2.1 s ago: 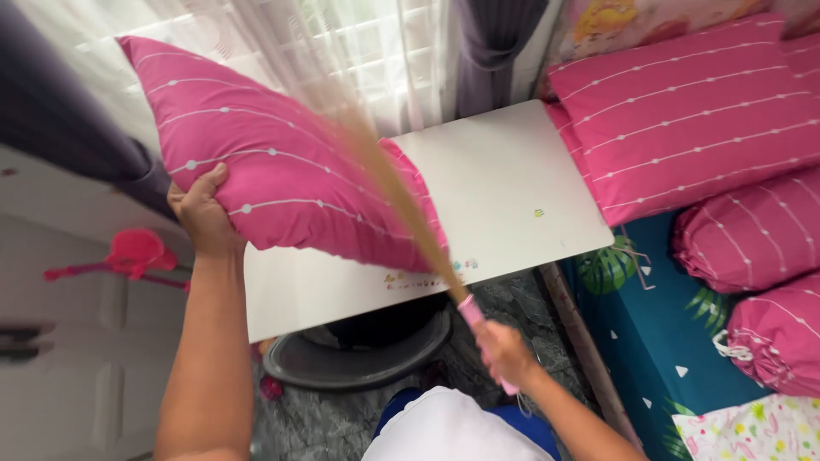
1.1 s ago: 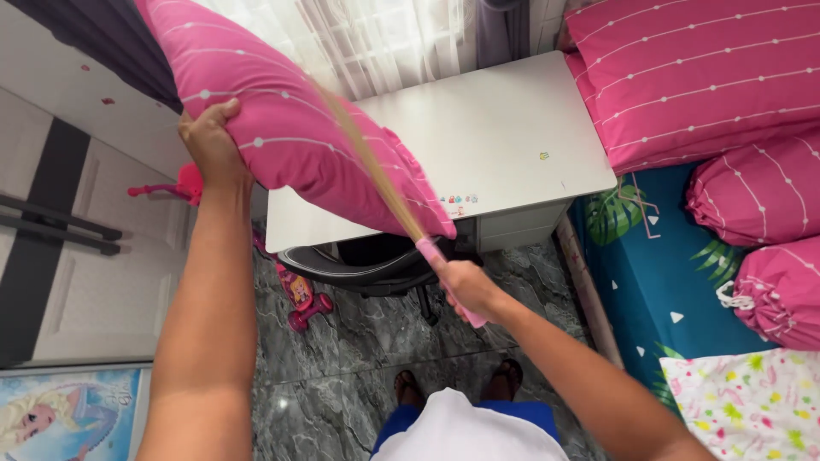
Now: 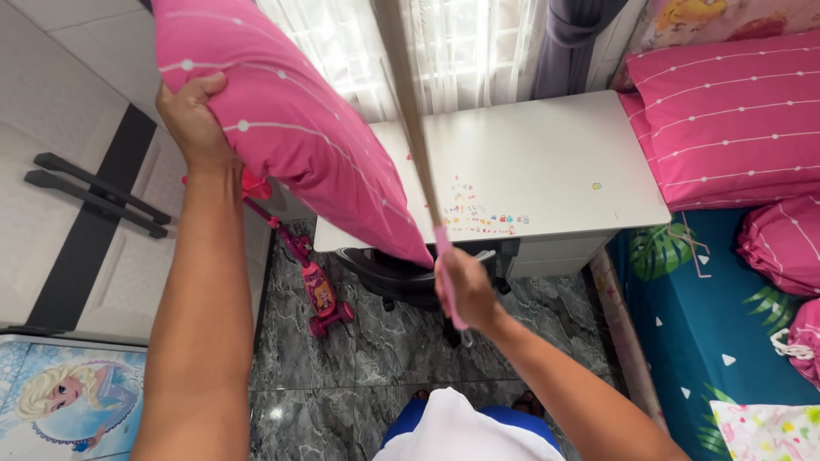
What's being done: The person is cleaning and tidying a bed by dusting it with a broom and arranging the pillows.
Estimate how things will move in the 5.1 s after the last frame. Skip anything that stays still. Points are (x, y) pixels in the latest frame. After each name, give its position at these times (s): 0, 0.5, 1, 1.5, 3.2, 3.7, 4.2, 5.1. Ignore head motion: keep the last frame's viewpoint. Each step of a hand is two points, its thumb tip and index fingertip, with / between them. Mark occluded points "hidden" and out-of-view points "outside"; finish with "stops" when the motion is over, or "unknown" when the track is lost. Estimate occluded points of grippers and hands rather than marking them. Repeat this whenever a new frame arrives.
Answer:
pink striped pillow: (292, 122) (293, 72) (328, 104) (352, 107) hidden hidden (351, 103) (386, 79)
stick broom with pink handle: (418, 154) (407, 151) (406, 148) (416, 152) (454, 143) (458, 140) (473, 153) (474, 211)
left hand: (213, 74)/(204, 57) outside (250, 24)/(248, 14) outside/(258, 18) unknown
right hand: (445, 247)/(439, 277) (464, 246)/(456, 274) (471, 259)/(464, 287) (469, 248)/(464, 279) (486, 244)/(480, 279) (486, 234)/(482, 270) (497, 238)/(490, 273) (501, 269)/(494, 304)

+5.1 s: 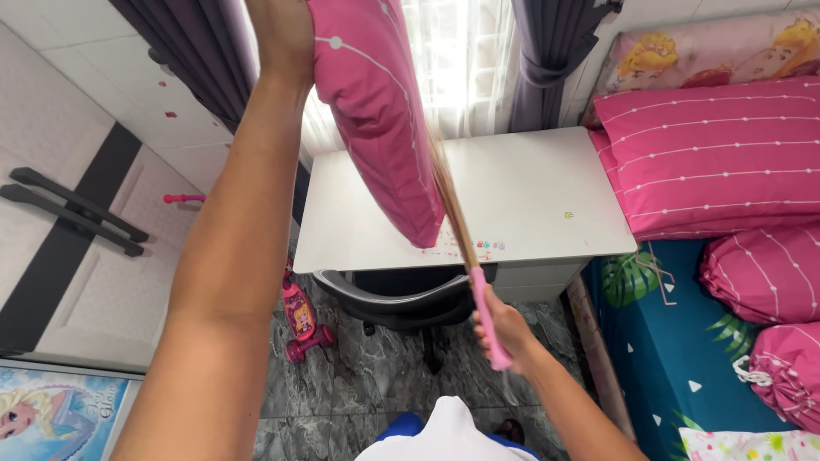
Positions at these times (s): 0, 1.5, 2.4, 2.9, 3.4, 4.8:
pink striped pillow: (378, 105) (500, 79) (415, 224) (401, 101) (409, 96) (358, 174)
stick broom with pink handle: (459, 230) (686, 250) (461, 221) (515, 238) (538, 207) (506, 207)
left hand: outside/(295, 2) outside (353, 217)/(353, 222) (384, 71)/(387, 58) (379, 71)/(382, 59) (307, 168)/(292, 176)
right hand: (484, 287)/(477, 321) (664, 355)/(636, 375) (484, 305)/(485, 329) (520, 326)/(510, 352) (518, 333)/(507, 355) (532, 283)/(549, 301)

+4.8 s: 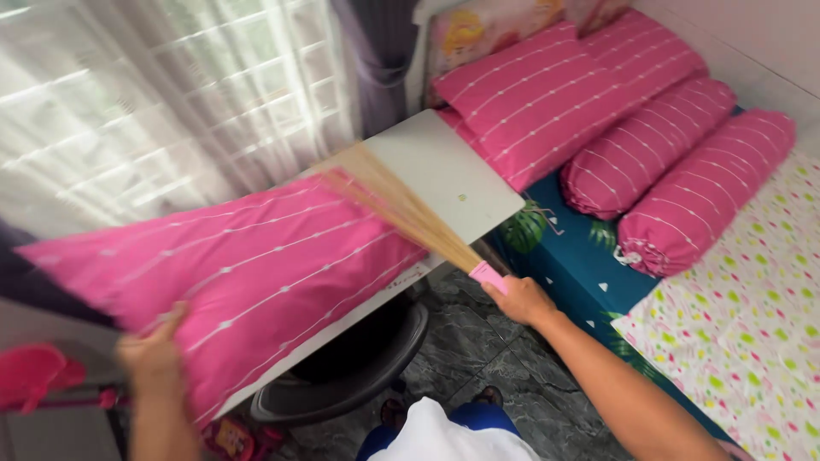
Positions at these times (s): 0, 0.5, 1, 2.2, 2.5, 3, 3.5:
pink striped pillow: (250, 275) (279, 235) (332, 161) (654, 222) (671, 135) (630, 38) (633, 11)
stick broom with pink handle: (416, 224) (345, 228) (511, 177) (511, 177) hidden hidden hidden
right hand: (483, 283)/(499, 288) (412, 241)/(424, 227) (451, 251)/(473, 179) (731, 162)/(713, 171) (761, 118)/(747, 132) (683, 61)/(672, 83) (687, 10)/(676, 30)

